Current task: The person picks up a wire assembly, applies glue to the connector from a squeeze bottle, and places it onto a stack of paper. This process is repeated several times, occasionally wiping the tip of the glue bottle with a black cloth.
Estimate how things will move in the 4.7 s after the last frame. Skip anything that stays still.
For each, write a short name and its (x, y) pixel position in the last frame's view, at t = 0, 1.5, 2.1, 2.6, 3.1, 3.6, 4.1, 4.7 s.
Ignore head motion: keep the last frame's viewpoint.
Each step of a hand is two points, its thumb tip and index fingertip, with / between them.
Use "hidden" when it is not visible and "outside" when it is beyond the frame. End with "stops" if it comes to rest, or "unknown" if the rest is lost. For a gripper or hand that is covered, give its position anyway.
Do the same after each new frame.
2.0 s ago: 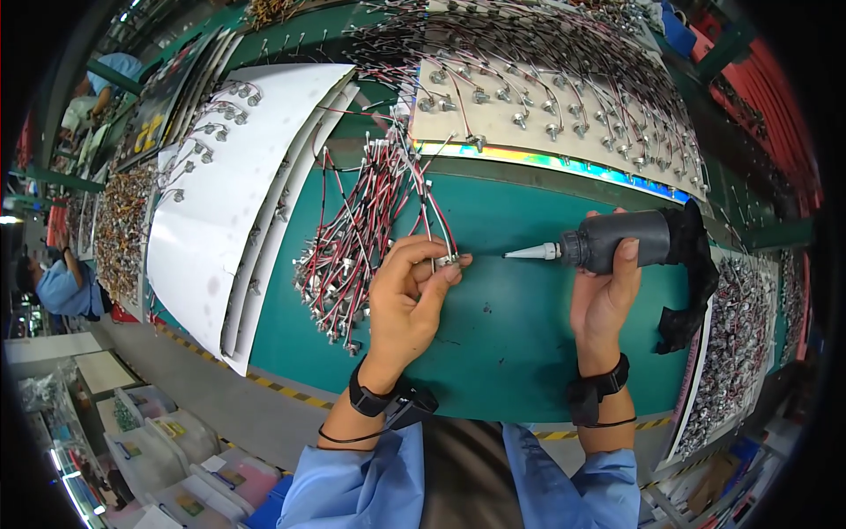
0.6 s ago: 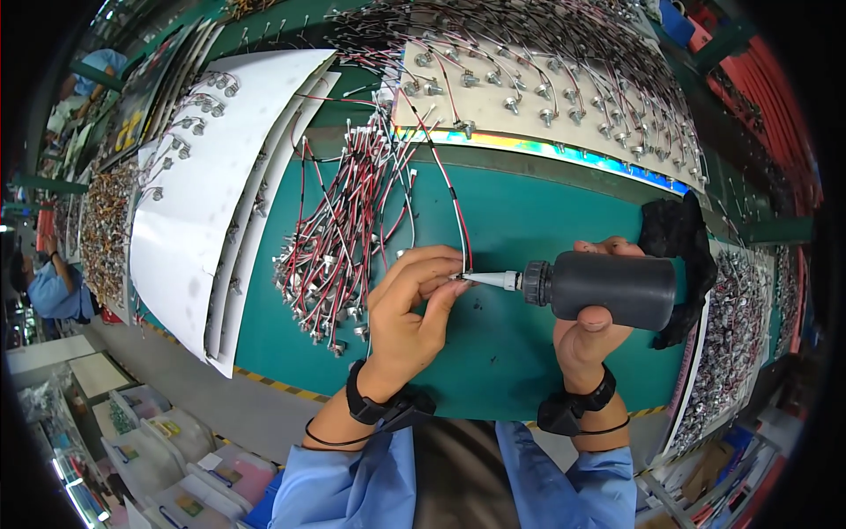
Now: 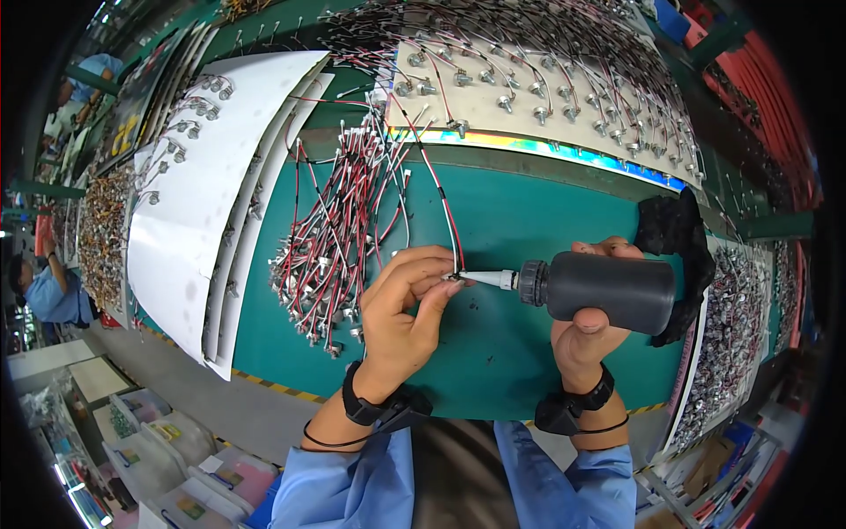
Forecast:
dark glue squeeze bottle: (599, 290) (604, 214) (601, 209) (601, 214) (593, 213) (598, 214) (600, 215) (610, 233)
wire assembly with metal connector: (442, 194) (411, 206) (138, 184) (142, 195) stops
wire assembly with metal connector: hidden hidden hidden hidden hidden (360, 229) (378, 245) (433, 199)
left hand: (445, 283)/(446, 265) (418, 300)/(420, 276) (164, 181)/(158, 183) (180, 187)/(170, 182) (390, 299)/(382, 282) (367, 285)/(363, 275) (401, 297)/(379, 253) (442, 284)/(435, 256)
right hand: (583, 330)/(615, 239) (628, 203)/(608, 205) (622, 193)/(602, 208) (625, 198)/(605, 208) (615, 194)/(593, 202) (621, 199)/(597, 211) (630, 206)/(598, 200) (641, 238)/(616, 197)

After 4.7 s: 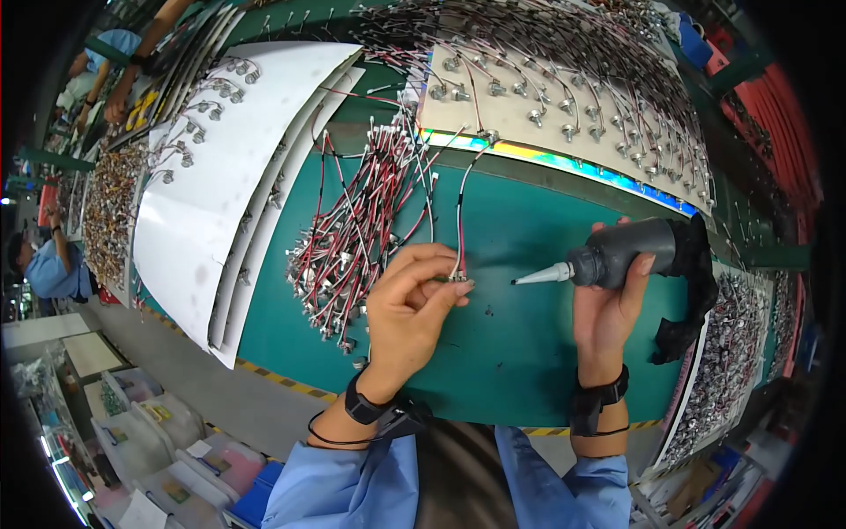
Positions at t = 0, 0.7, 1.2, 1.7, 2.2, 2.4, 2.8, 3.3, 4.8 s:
dark glue squeeze bottle: (624, 253) (611, 298) (602, 304) (602, 303) (605, 304) (599, 296) (628, 269) (630, 286) (619, 233)
wire assembly with metal connector: (460, 205) (474, 212) (473, 212) (470, 210) (470, 209) (471, 209) (479, 207) (474, 205) (280, 200)
left hand: (461, 289)/(457, 261) (468, 294)/(468, 272) (465, 295)/(468, 273) (469, 293)/(466, 270) (472, 295)/(467, 271) (472, 295)/(467, 271) (472, 290)/(472, 263) (466, 290)/(470, 269) (331, 269)/(307, 243)
right hand: (654, 260)/(632, 219) (607, 336)/(624, 246) (584, 344)/(621, 256) (574, 343)/(620, 259) (581, 338)/(624, 258) (578, 322)/(623, 252) (621, 279)/(642, 232) (640, 315)/(640, 240) (646, 226)/(628, 218)

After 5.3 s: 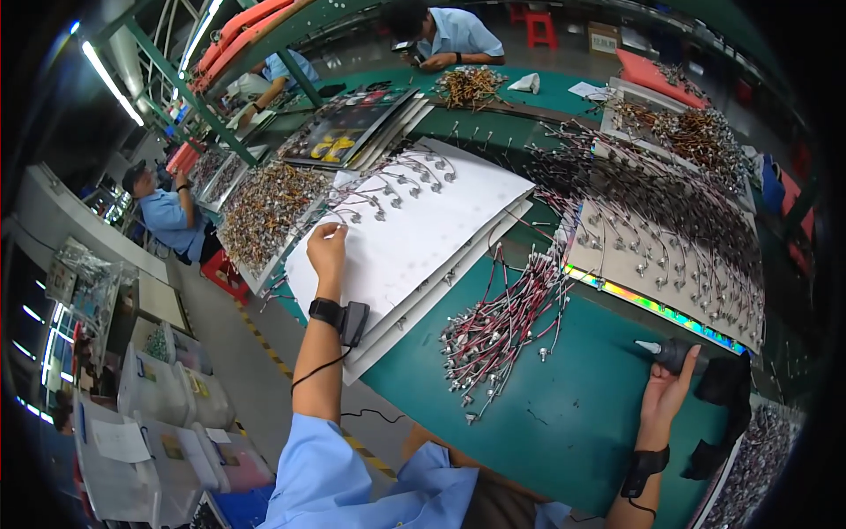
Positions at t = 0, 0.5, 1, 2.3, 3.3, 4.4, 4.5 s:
dark glue squeeze bottle: (674, 356) (676, 354) (749, 380) (695, 370) (690, 380) (714, 380) (715, 380)
black cloth: (734, 399) (734, 399) (734, 399) (624, 387) (630, 401) (643, 379) (643, 379)
wire assembly with metal connector: (319, 226) (321, 226) (347, 217) stops
left hand: (344, 227)/(337, 227) (342, 226)/(335, 224) (620, 413)/(634, 386) (613, 357)/(601, 364) (617, 369)/(621, 376) (610, 356)/(609, 362) (611, 357)/(610, 363)
right hand: (698, 349)/(684, 345) (697, 342)/(684, 339) (767, 389)/(756, 378) (714, 362)/(696, 355) (686, 381)/(697, 358) (733, 376)/(721, 366) (733, 376)/(721, 366)

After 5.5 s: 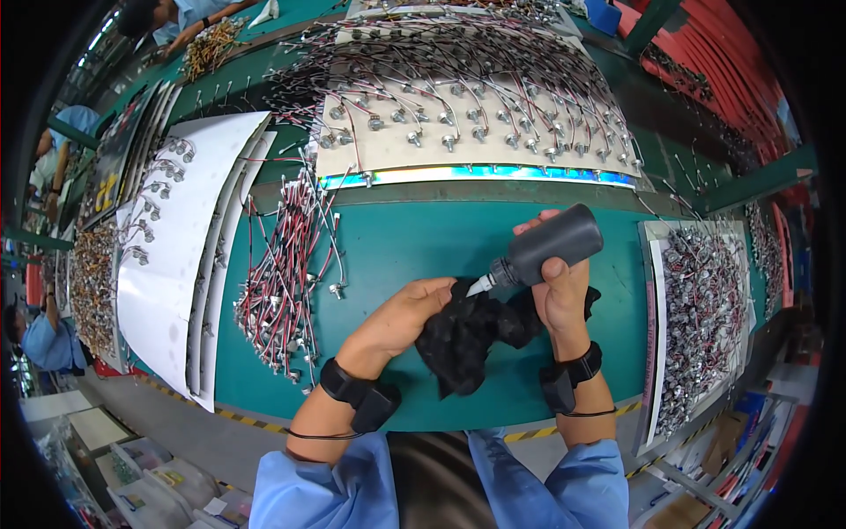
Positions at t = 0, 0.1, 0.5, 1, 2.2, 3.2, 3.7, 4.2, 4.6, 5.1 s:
dark glue squeeze bottle: (549, 246) (554, 248) (537, 238) (592, 226) (515, 240) (489, 306) stops
black cloth: (472, 331) (469, 335) (496, 317) (510, 327) (592, 298) stops
left hand: (456, 289)/(469, 300) (459, 287)/(466, 301) (464, 287)/(457, 289) (467, 297)/(464, 300) (357, 293)/(353, 282) (367, 310)/(362, 296) stops
right hand: (554, 261)/(544, 213) (560, 270)/(547, 213) (550, 220)/(532, 232) (623, 214)/(602, 216) (538, 229)/(514, 213) (467, 355)/(508, 255) (463, 355)/(507, 256) (463, 351)/(508, 252) (458, 347)/(510, 259) (460, 346)/(514, 259)

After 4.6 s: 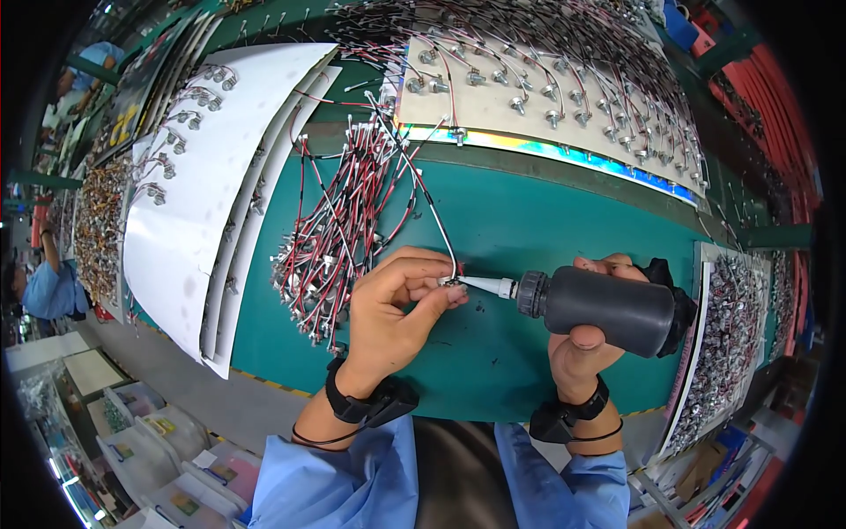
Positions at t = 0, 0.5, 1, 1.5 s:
dark glue squeeze bottle: (600, 308) (603, 307) (601, 302) (600, 226)
wire assembly with metal connector: (428, 197) (428, 196) (434, 196) (339, 199)
left hand: (449, 292)/(450, 270) (449, 292)/(449, 270) (448, 291)/(450, 267) (351, 274)/(343, 249)
right hand: (579, 350)/(620, 260) (580, 348)/(623, 261) (584, 330)/(622, 252) (628, 217)/(609, 220)

